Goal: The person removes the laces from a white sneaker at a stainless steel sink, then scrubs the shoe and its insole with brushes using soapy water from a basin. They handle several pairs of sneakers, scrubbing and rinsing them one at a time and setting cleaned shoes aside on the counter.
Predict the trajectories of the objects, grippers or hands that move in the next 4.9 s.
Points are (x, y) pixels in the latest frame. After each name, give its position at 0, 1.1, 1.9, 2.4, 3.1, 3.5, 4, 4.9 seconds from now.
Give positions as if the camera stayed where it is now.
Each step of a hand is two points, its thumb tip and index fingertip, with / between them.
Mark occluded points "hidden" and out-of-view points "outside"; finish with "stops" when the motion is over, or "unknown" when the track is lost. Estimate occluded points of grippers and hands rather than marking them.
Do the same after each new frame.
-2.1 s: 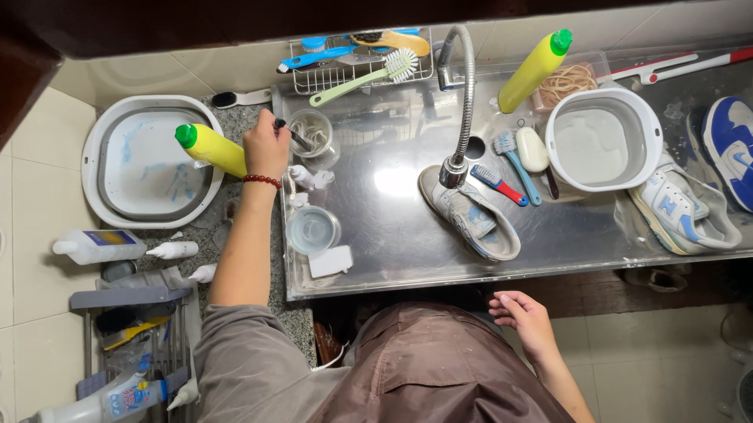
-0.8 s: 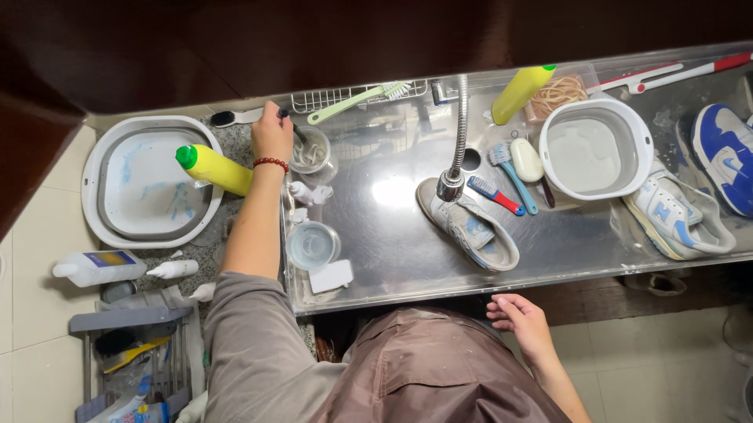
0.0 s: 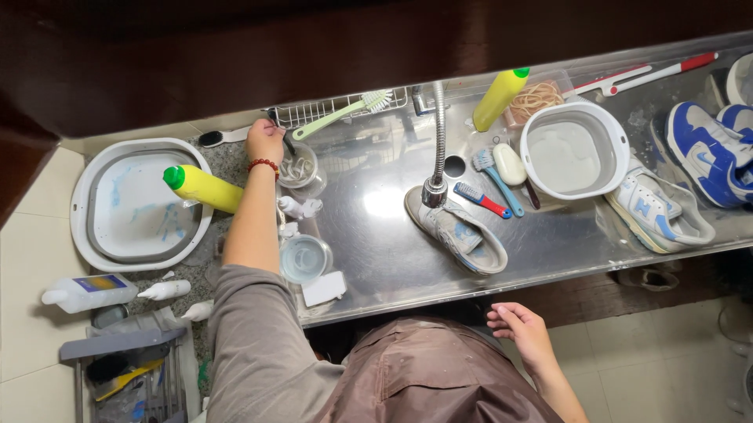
black-handled stirring tool: (286, 142) (262, 144) stops
white and light-blue sneaker: (456, 230) (456, 230) (519, 239) (536, 245) (563, 252) (569, 258) (592, 248) (658, 261)
white and light-blue sneaker: (657, 209) (668, 211) (716, 211) (697, 208) (656, 210) stops
left hand: (282, 128)/(276, 125) (517, 314)/(503, 307) (528, 253)/(516, 236) (513, 228)/(502, 226) (523, 263)/(501, 256) (536, 265)/(521, 258) (550, 266)/(538, 254) (539, 261)/(531, 249)
right hand: (502, 308)/(493, 306) (689, 219)/(681, 193) outside (734, 229)/(739, 213) (560, 276)/(552, 264) (526, 267)/(526, 261) (523, 261)/(517, 257) (547, 252)/(559, 253)

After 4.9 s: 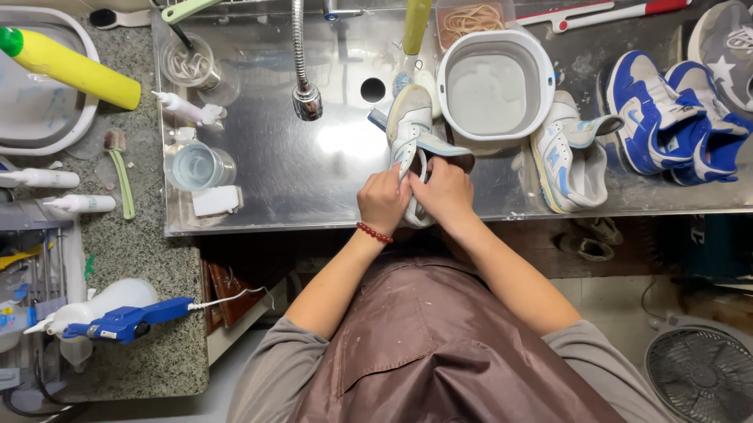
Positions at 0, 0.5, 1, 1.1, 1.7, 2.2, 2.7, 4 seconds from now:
white and light-blue sneaker: (414, 147) (392, 146) (404, 172) (392, 162) (392, 162) (392, 162) (385, 140) (420, 163)
white and light-blue sneaker: (569, 154) (569, 154) (569, 154) (569, 154) (569, 154) (569, 154) (569, 154) (606, 153)
grey insole: hidden (420, 168) (431, 142) (424, 143) (321, 155) (301, 50) stops
left hand: (406, 178)/(399, 164) (382, 169)/(377, 170) (391, 179)/(381, 169) (398, 183)/(389, 172) (307, 160)/(311, 168) (325, 131)/(326, 123) (386, 177)/(380, 161) (411, 197)/(392, 190)
right hand: (415, 170)/(431, 174) (448, 212)/(453, 206) (450, 202)/(447, 192) (444, 200)/(441, 189) (454, 226)/(456, 222) (438, 210)/(438, 205) (400, 181)/(405, 183) (598, 209)/(612, 205)

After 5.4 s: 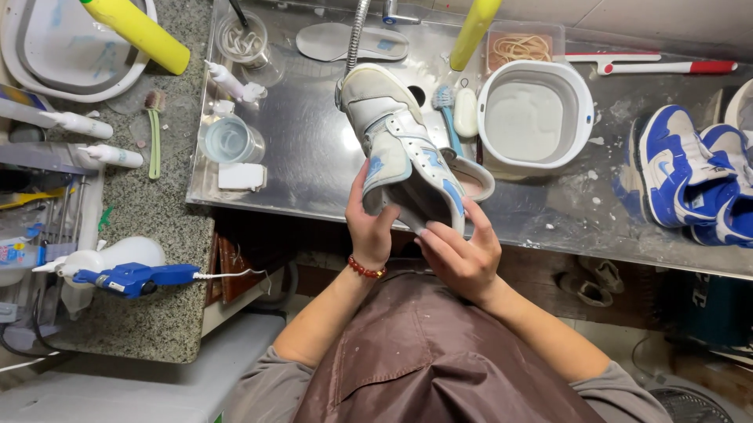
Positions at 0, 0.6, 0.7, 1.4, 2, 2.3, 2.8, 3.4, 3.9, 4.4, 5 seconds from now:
white and light-blue sneaker: (468, 179) (468, 179) (468, 179) (468, 179) (468, 179) (468, 179) (468, 179) (468, 179) (468, 179) (406, 150) (509, 173)
white and light-blue sneaker: (402, 147) (387, 137) (384, 135) (385, 146) (403, 155) (417, 155) (426, 134) (278, 126) (253, 138) (290, 139) (382, 170)
grey insole: hidden hidden hidden hidden hidden hidden hidden (386, 179) (355, 62) stops
left hand: (394, 205)/(372, 161) (402, 196)/(376, 164) (399, 197)/(370, 164) (406, 212)/(377, 179) (395, 223)/(360, 170) (406, 223)/(396, 193) (414, 203)/(376, 169) (292, 180)/(286, 158) (266, 186)/(262, 165) (305, 200)/(304, 167) (407, 224)/(409, 192)
right hand: (423, 234)/(427, 227) (413, 203)/(422, 177) (402, 197)/(412, 170) (398, 193)/(406, 170) (424, 188)/(429, 165) (435, 176)/(435, 162) (464, 168)/(466, 151) (405, 169)/(408, 166) (353, 42)/(358, 20) (426, 191)/(434, 173) (532, 203)/(535, 193)

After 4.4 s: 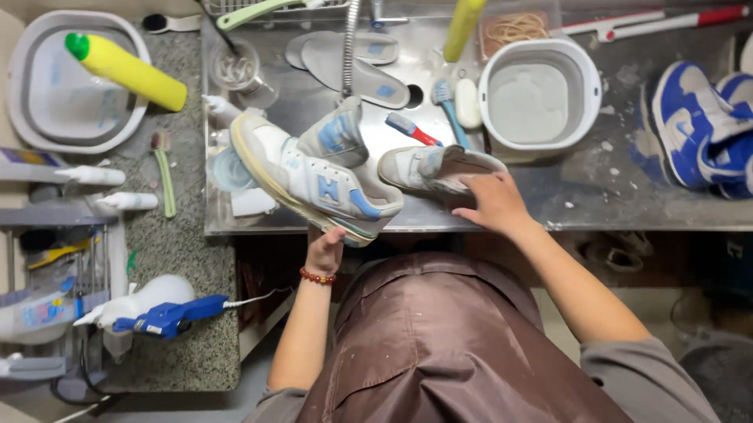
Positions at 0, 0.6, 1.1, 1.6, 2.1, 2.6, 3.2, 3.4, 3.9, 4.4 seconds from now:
white and light-blue sneaker: (441, 172) (541, 171) stops
white and light-blue sneaker: (318, 174) (404, 188) (422, 177) (433, 169) (466, 204) (493, 205) (482, 196) stops
royal-blue and white sneaker: (697, 123) (697, 123) (697, 123) (697, 123) (697, 123) (697, 123) outside (716, 110) (361, 196) (316, 192)
royal-blue and white sneaker: (737, 135) (737, 135) (737, 135) (737, 135) (737, 135) (737, 135) outside outside (429, 177) (364, 195)
left hand: (343, 233)/(335, 199) (444, 239)/(440, 206) (448, 227)/(449, 200) (390, 192)/(359, 162) (435, 204)/(431, 179) (470, 204)/(465, 179) (455, 216)/(450, 200) (457, 215)/(453, 199) (387, 238)/(338, 208) (299, 205)/(290, 192)
right hand: (461, 206)/(467, 186) (569, 201)/(572, 191) (493, 217)/(490, 204) (488, 204)/(490, 191) (514, 235)/(518, 226) (749, 210)/outside outside (720, 225)/outside (423, 260)/(426, 233) (369, 251)/(345, 224)

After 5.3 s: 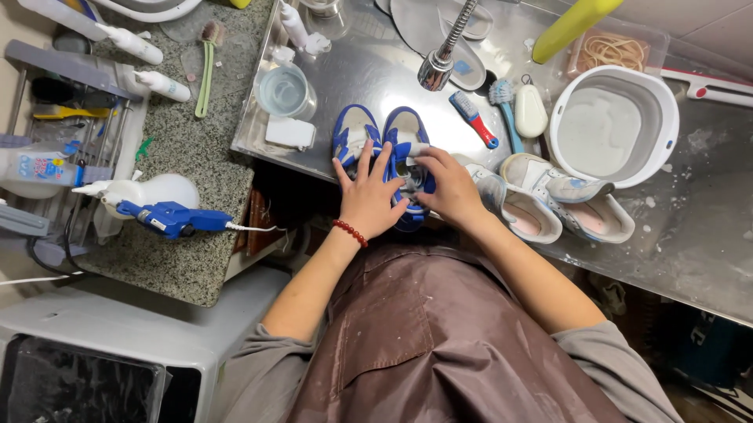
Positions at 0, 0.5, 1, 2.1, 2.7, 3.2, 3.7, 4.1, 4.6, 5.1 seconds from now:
royal-blue and white sneaker: (354, 150) (359, 153) (365, 172) (355, 154) (342, 157) stops
royal-blue and white sneaker: (407, 162) (413, 165) (432, 228) stops
bunch of white shoelaces: (411, 181) (426, 188) (445, 196) (233, 264) (355, 193) (391, 156) (292, 146) (405, 231) (357, 175) (377, 161)
left hand: (406, 203)/(400, 186) (410, 209)/(401, 180) (416, 203)/(440, 178) (221, 259)/(223, 251) (317, 202)/(339, 178) (384, 172)/(390, 162) (302, 175)/(313, 169) (433, 259)/(420, 223) (382, 195)/(386, 185) (393, 186)/(380, 125)
right hand: (417, 197)/(418, 161) (416, 184)/(418, 183) (470, 195)/(463, 185) (363, 185)/(363, 185) (402, 167)/(383, 168) (438, 231)/(399, 187) (409, 238)/(406, 235) (421, 254)/(420, 247) (393, 207)/(385, 166) (391, 152)/(386, 144)

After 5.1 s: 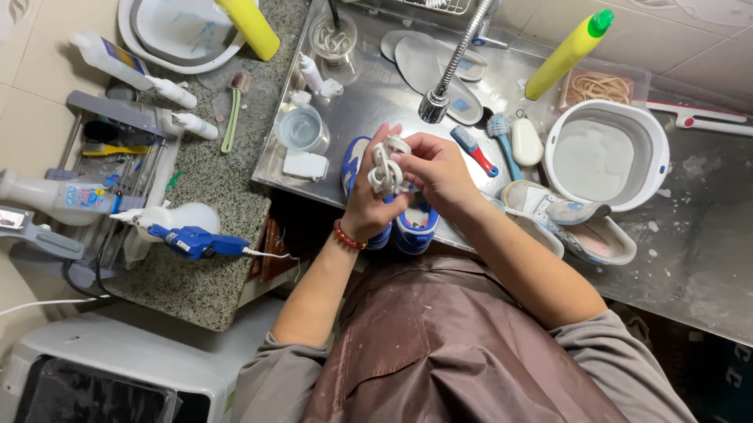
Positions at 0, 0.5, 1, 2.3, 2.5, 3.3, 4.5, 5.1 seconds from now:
black-handled stirring tool: (334, 14) (334, 14) (334, 14) (334, 14) outside outside outside outside
bunch of white shoelaces: (387, 168) (371, 169) (438, 199) outside stops
left hand: (402, 187)/(388, 133) (385, 168)/(387, 155) (461, 211)/(436, 168) outside outside outside outside outside
right hand: (400, 158)/(395, 152) (430, 171)/(401, 171) (445, 157)/(407, 155) (503, 218)/(460, 200) (497, 223)/(456, 207) (483, 220)/(447, 208) (469, 223)/(447, 212) (464, 228)/(445, 218)

